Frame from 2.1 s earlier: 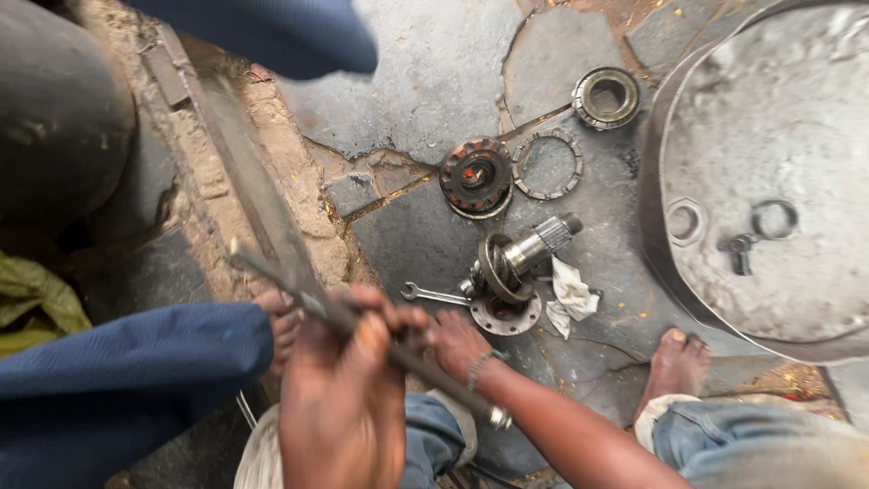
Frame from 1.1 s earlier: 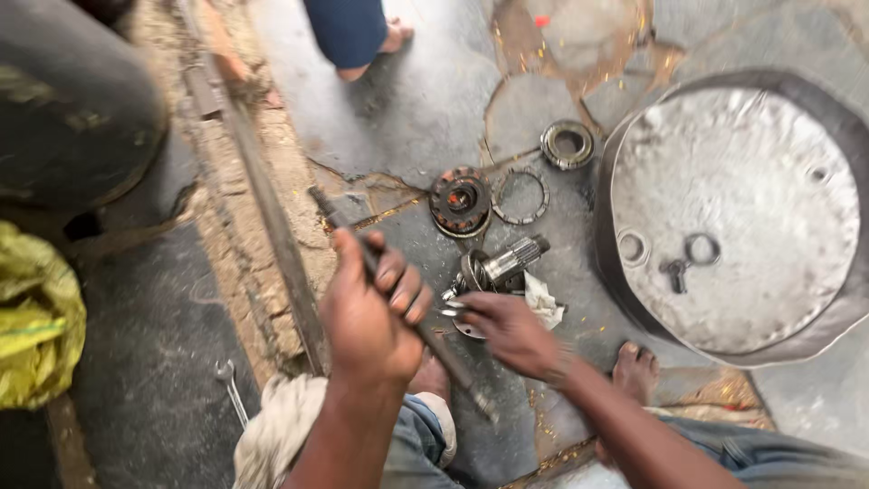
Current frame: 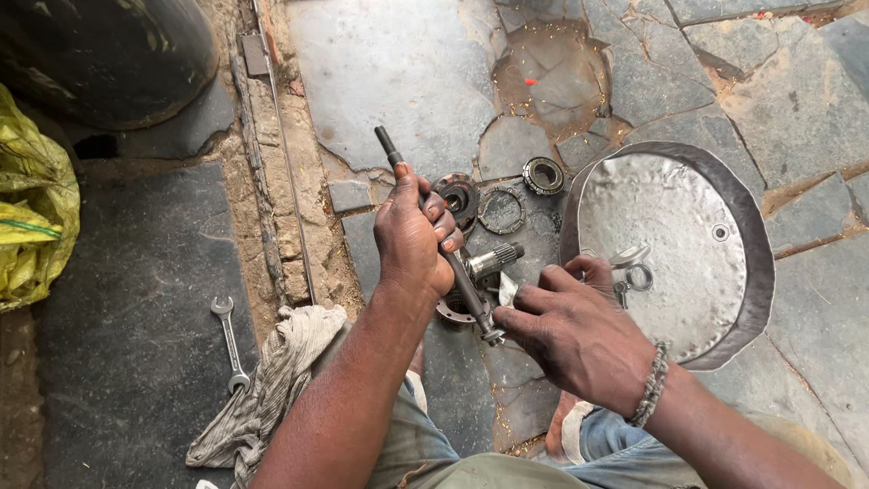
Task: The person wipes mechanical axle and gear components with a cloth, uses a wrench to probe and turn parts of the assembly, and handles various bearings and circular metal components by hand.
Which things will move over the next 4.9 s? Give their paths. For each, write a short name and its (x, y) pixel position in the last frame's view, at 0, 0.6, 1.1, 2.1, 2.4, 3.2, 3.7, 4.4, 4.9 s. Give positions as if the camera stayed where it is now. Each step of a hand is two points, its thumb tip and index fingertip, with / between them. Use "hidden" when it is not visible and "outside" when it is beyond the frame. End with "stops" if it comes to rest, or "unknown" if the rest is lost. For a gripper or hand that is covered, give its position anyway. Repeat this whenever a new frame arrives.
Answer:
long dark steel shaft: (439, 235) (419, 237) (436, 236) (424, 226) (431, 238) (410, 220) (428, 229) (417, 229) (415, 222)
large open-end wrench: (570, 292) (499, 344) (520, 358) (573, 305) (554, 320) (587, 281) (579, 295) (540, 339) (570, 301)
left hand: (396, 168)/(422, 190) (358, 159)/(392, 183) (370, 167)/(407, 186) (390, 160)/(415, 186) (377, 159)/(411, 187) (350, 159)/(392, 180) (369, 159)/(408, 185) (353, 155)/(394, 181) (366, 156)/(401, 185)
right hand: (520, 343)/(499, 320) (506, 355)/(473, 362) (525, 359)/(511, 362) (522, 344)/(494, 311) (515, 351)/(497, 336) (555, 328)/(519, 295) (541, 342)/(510, 320) (526, 350)/(510, 335) (526, 342)/(495, 308)

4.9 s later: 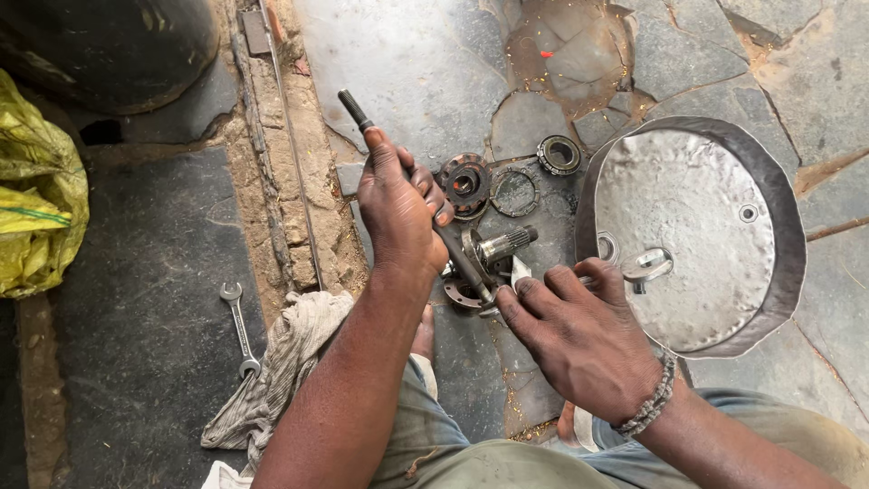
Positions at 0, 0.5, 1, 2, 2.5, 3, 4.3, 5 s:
long dark steel shaft: (420, 204) (423, 199) (428, 200) (431, 206) (475, 216) (485, 262) (473, 282) (472, 293)
large open-end wrench: (581, 287) (582, 291) (582, 291) (508, 323) (565, 355) (560, 358) (559, 380) (560, 368)
small open-end wrench: (240, 330) (240, 330) (240, 330) (240, 330) (240, 330) (240, 330) (442, 347) (462, 327)
left hand: (367, 133)/(404, 165) (376, 133)/(412, 165) (389, 131)/(419, 167) (366, 143)/(404, 161) (446, 155)/(465, 177) (429, 255)/(434, 220) (442, 360)/(444, 334) (451, 346)/(451, 322)
right hand: (534, 328)/(502, 293) (539, 337)/(501, 296) (538, 342)/(502, 296) (543, 307)/(516, 317) (543, 334)/(534, 325) (546, 332)/(516, 325) (536, 356)/(505, 349) (522, 351)/(520, 327)

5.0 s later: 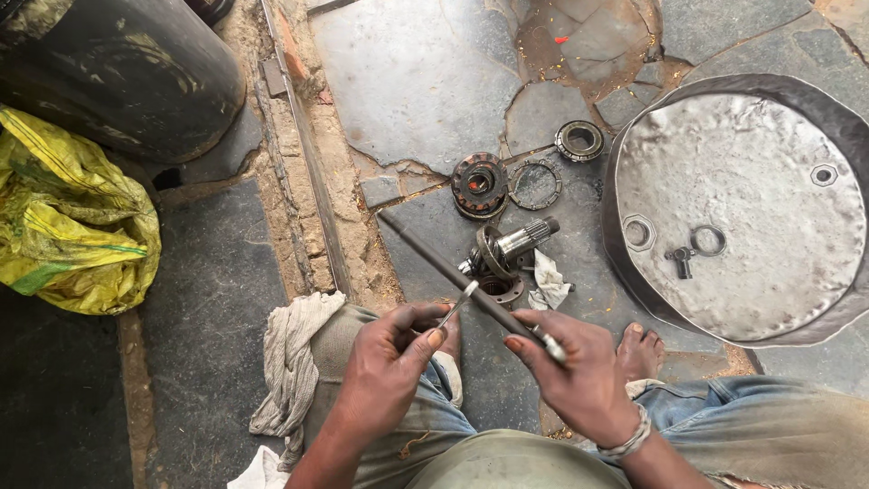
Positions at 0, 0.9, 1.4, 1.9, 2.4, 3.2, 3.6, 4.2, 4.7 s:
long dark steel shaft: (464, 284) (471, 270) (439, 298) (441, 298) (436, 326) (451, 284) (434, 346) (428, 357) (415, 335)
large open-end wrench: (557, 356) (556, 363) (542, 370) (544, 367) (546, 360) (533, 383) (527, 375) (528, 371) (578, 366)
small open-end wrench: (448, 316) (434, 308) (419, 293) (425, 305) (436, 324) (452, 405) (452, 389) (447, 383) (423, 380)
left hand: (441, 334)/(446, 312) (434, 299)/(424, 291) (399, 287)/(406, 287) (409, 291)/(417, 289) (416, 312)/(416, 306) outside/(461, 381) (448, 384)/(459, 361) (449, 352)/(464, 356) (407, 313)/(422, 327)
right hand: (514, 339)/(516, 315) (521, 335)/(505, 328) (511, 366)/(492, 348) (514, 365)/(497, 344) (494, 383)/(497, 355) (516, 351)/(500, 341) (492, 380)/(480, 377) (488, 389)/(490, 370) (575, 309)/(557, 288)

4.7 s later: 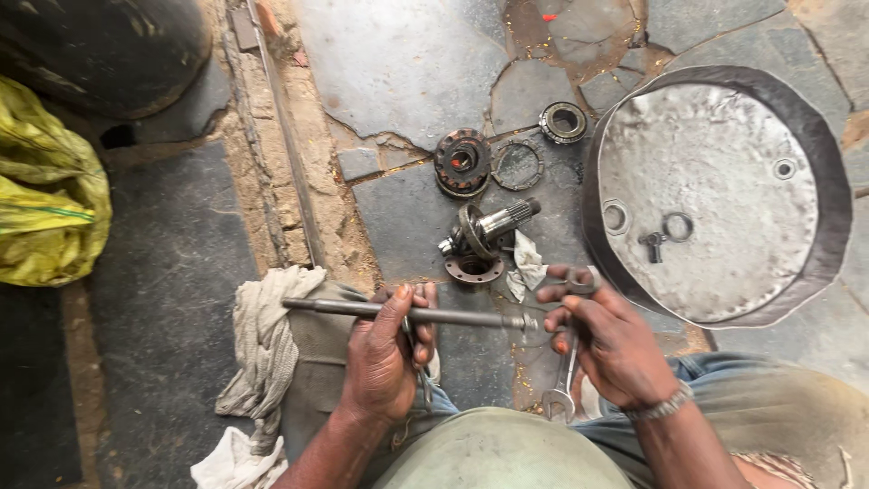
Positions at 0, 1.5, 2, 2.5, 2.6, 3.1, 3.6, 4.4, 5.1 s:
long dark steel shaft: (410, 314) (405, 346) (462, 329) (453, 308) (459, 304) (458, 311) (440, 312) (455, 299) (506, 198)
large open-end wrench: (570, 348) (554, 367) (579, 348) (569, 353) (572, 350) (575, 358) (590, 369) (580, 315) (631, 269)
small open-end wrench: (417, 360) (440, 379) hidden hidden hidden (260, 336) stops
dirty beige rag: (263, 346) (263, 346) (263, 346) (263, 346) (265, 338) (203, 437) (247, 341) stops
left hand: (403, 290)/(418, 305) (409, 325)/(428, 325) (274, 415)/(269, 391) (197, 320)/(189, 308) (274, 335)/(243, 304) (194, 373)/(146, 347) (487, 316)/(456, 310) (476, 307)/(445, 313) (543, 211)/(521, 198)
right hand: (571, 292)/(551, 271) (515, 296)/(498, 294) (560, 274)/(542, 271) (551, 282)/(541, 283) (553, 280)/(542, 280) (554, 284)/(543, 283) (549, 312)/(546, 281) (543, 280)/(552, 242) (605, 214)/(610, 199)

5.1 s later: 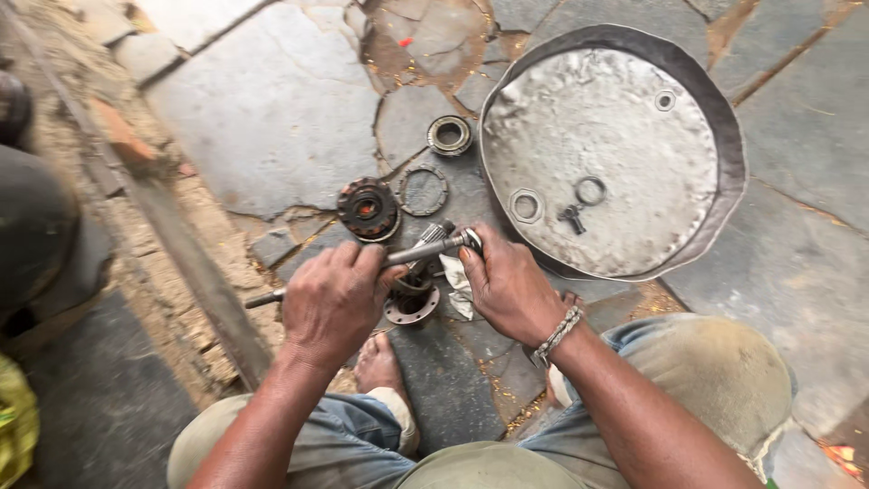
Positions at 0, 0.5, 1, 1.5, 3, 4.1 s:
long dark steel shaft: (360, 270) (378, 274) (381, 285) (417, 375) (390, 335) (377, 344)
large open-end wrench: (505, 299) (496, 296) (495, 303) (474, 278) (415, 253) (449, 217)
left hand: (401, 272)/(375, 265) (413, 266)/(388, 271) (414, 275)/(391, 282) (426, 338)/(421, 389) (385, 306)/(405, 334) (359, 303)/(387, 337)
right hand: (464, 252)/(467, 234) (471, 254)/(467, 225) (468, 260)/(464, 229) (445, 251)/(448, 233) (386, 248)/(385, 246) (459, 193)/(437, 210)

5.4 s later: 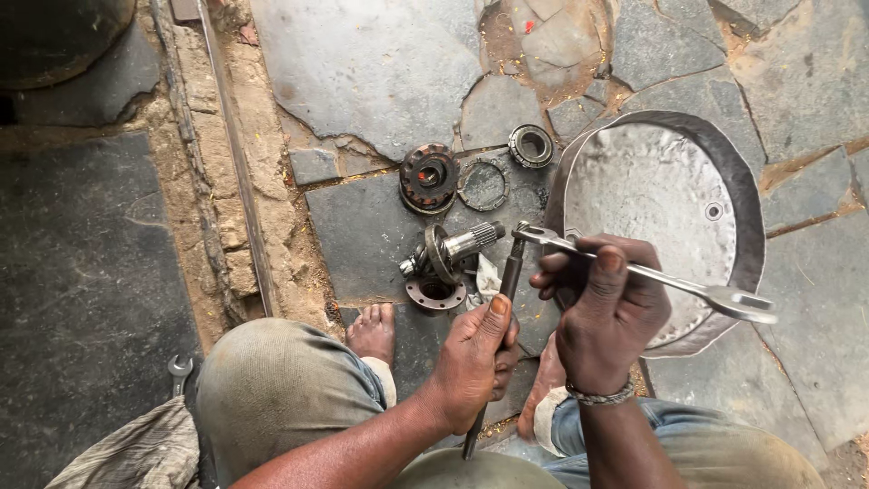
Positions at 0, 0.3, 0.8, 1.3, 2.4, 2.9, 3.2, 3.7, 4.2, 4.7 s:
long dark steel shaft: (496, 340) (496, 340) (494, 345) (497, 345) (502, 355) (495, 347) (495, 347) (507, 357) (507, 355) (498, 348)
large open-end wrench: (638, 270) (613, 247) (646, 259) (586, 250) (551, 250) (649, 272) (622, 282) (556, 243) (610, 257) (645, 291)
left hand: (500, 300)/(509, 340) (494, 296)/(508, 340) (495, 297)/(504, 343) (494, 302)/(505, 350) (500, 308)/(506, 359) (495, 299)/(503, 349) (496, 302)/(505, 350) (506, 309)/(512, 364) (507, 311)/(512, 362) (500, 302)/(509, 350)
right hand: (612, 255)/(586, 245) (615, 242)/(580, 242) (650, 252)/(616, 255) (607, 242)/(572, 249) (559, 241)/(540, 252) (633, 252)/(601, 257) (592, 260)/(573, 260) (580, 225)/(551, 237) (637, 243)/(605, 252) (622, 269)/(612, 271)

